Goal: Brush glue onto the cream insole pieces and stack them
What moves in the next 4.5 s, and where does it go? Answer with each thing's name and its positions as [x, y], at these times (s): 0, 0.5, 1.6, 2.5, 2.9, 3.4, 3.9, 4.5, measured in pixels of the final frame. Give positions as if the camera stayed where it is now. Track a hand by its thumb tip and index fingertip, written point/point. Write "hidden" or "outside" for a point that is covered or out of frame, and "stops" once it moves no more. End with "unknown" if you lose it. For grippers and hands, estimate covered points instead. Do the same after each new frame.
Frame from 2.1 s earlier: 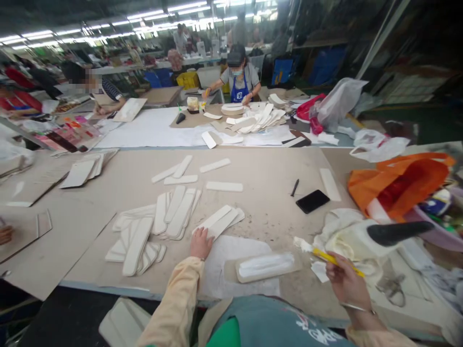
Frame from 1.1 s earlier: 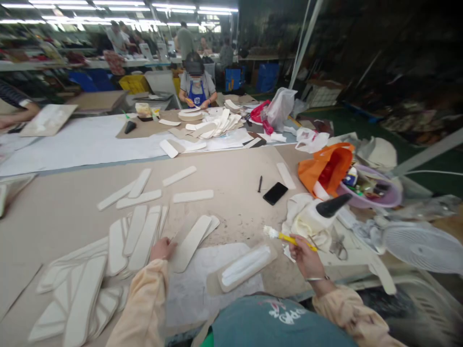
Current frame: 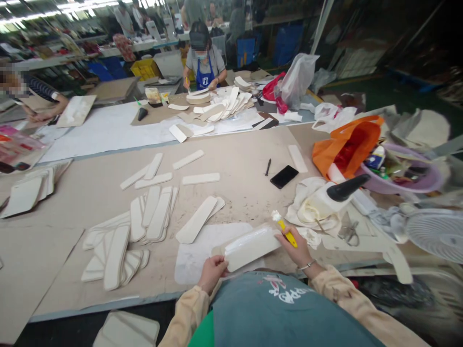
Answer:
yellow glue brush: [285, 229] [278, 221] [274, 223] [277, 220] [286, 221] [274, 219] [278, 233] [280, 238]
cream insole piece: [251, 248] [249, 242] [246, 243] [247, 242] [248, 238] [246, 232] [240, 233] [235, 242]
left hand: [230, 261]/[228, 263] [217, 254]/[216, 249] [226, 255]/[223, 253] [228, 252]/[222, 256] [228, 245]/[222, 248] [239, 220]/[229, 220] [219, 216]/[214, 210] [227, 236]/[222, 226]
right hand: [278, 236]/[285, 236] [270, 227]/[277, 227] [268, 229]/[273, 229] [272, 227]/[274, 226] [282, 231]/[285, 229] [270, 238]/[278, 228] [272, 244]/[281, 238] [273, 252]/[283, 243]

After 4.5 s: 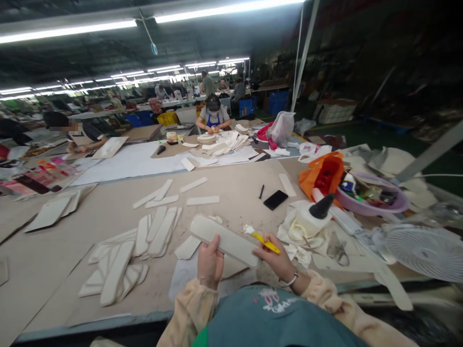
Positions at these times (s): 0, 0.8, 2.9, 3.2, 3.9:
yellow glue brush: [262, 240] [261, 242] [245, 246] [248, 244] [236, 258]
cream insole piece: [225, 241] [226, 247] hidden [111, 338] [111, 338]
beige insole backing piece: [233, 267] [233, 267] [233, 267] [233, 267] [242, 254]
left hand: [219, 234]/[216, 228] [209, 237]/[210, 230] unknown
right hand: [255, 250]/[265, 245] [255, 254]/[264, 248] [239, 256]/[248, 251] [244, 248]/[249, 250] [236, 258]/[235, 261]

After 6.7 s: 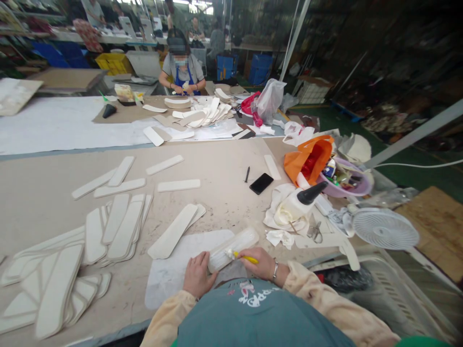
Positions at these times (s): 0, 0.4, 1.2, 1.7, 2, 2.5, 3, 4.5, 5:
yellow glue brush: [244, 256] [262, 241] [261, 238] [259, 235] [268, 226] [268, 230] [257, 228] [259, 225] [262, 224]
cream insole piece: [173, 231] [173, 231] [173, 230] [178, 224] [176, 225] [238, 259] [231, 250] [231, 250] [236, 246]
left hand: [214, 272]/[210, 254] [214, 273]/[210, 254] [190, 251]/[183, 239] [171, 243]/[173, 243] [171, 240]/[175, 242] [225, 269]/[221, 272] [209, 262]/[203, 257] [208, 260]/[205, 258] [220, 249]/[216, 252]
right hand: [242, 261]/[237, 260] [261, 242]/[257, 243] [260, 240]/[258, 237] [259, 237]/[256, 235] [266, 231]/[264, 228] [262, 238]/[269, 236] [252, 234]/[257, 233] [255, 236]/[256, 231] [255, 240]/[260, 233]

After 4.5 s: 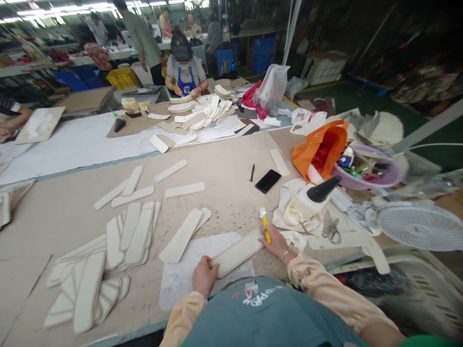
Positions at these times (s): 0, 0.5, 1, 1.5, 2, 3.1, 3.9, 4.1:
yellow glue brush: [265, 227] [266, 228] [258, 245] [268, 257] [269, 264] [252, 255] [252, 240] [257, 236]
cream insole piece: [237, 254] [240, 252] [221, 254] [226, 261] [226, 271] [216, 264] [140, 235] [145, 219]
left hand: [215, 265]/[212, 262] [222, 257]/[219, 259] [190, 230]/[188, 228] [197, 244]/[194, 236] [194, 252]/[191, 241] [208, 259]/[203, 245] [137, 218]/[139, 219] [158, 223]/[157, 219]
right hand: [262, 238]/[262, 233] [259, 245]/[264, 237] [252, 262]/[261, 251] [261, 269]/[270, 263] [263, 278]/[274, 270] [246, 265]/[254, 258] [246, 243]/[252, 244] [254, 240]/[257, 242]

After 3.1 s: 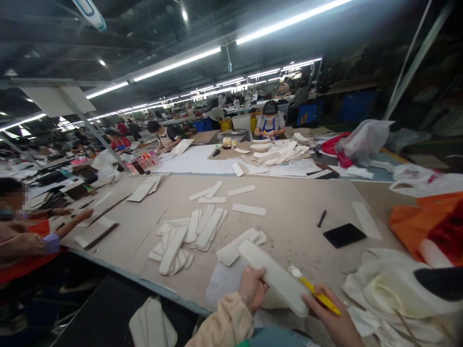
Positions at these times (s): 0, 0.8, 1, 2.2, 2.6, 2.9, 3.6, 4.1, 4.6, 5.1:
yellow glue brush: [315, 292] [316, 280] [323, 281] [295, 294] [333, 297] [299, 306] [296, 300] [287, 302] [282, 295] [338, 289]
cream insole piece: [273, 278] [213, 230] [219, 219] [218, 227] stops
beige insole backing piece: [279, 294] [279, 294] [279, 294] [292, 291] [292, 292] [292, 292] stops
left hand: [267, 268]/[263, 256] [217, 213]/[216, 215] [227, 224]/[227, 221] [268, 308]/[266, 284] [267, 307]/[265, 284] [268, 307]/[266, 284] [267, 310]/[265, 285] [269, 314]/[265, 286] [269, 313]/[265, 286] [267, 309]/[266, 286]
right hand: [307, 295]/[316, 298] [308, 278]/[314, 287] [318, 281]/[320, 288] [296, 296]/[289, 293] [333, 299]/[326, 293] [296, 310]/[292, 308] [298, 301]/[292, 299] [288, 304]/[282, 303] [283, 297]/[277, 294] [337, 289]/[330, 286]

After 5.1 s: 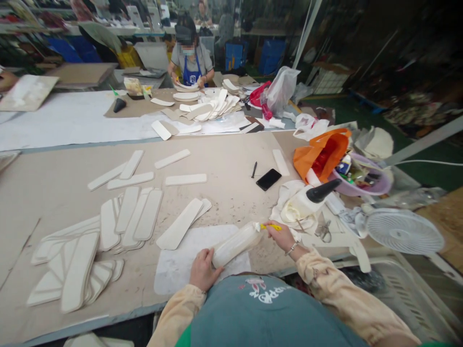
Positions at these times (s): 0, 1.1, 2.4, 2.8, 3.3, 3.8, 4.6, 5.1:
yellow glue brush: [269, 227] [259, 245] hidden [274, 224] [273, 223] [266, 222] [261, 220] [261, 220]
cream insole piece: [179, 225] [179, 225] [180, 221] [180, 217] [242, 251] [237, 244] stops
left hand: [220, 267]/[216, 249] [220, 266]/[216, 248] [179, 239]/[179, 234] [175, 236]/[178, 235] [230, 262]/[228, 263] [216, 259]/[209, 255] stops
right hand: [268, 227]/[264, 226] [258, 251]/[253, 246] unknown

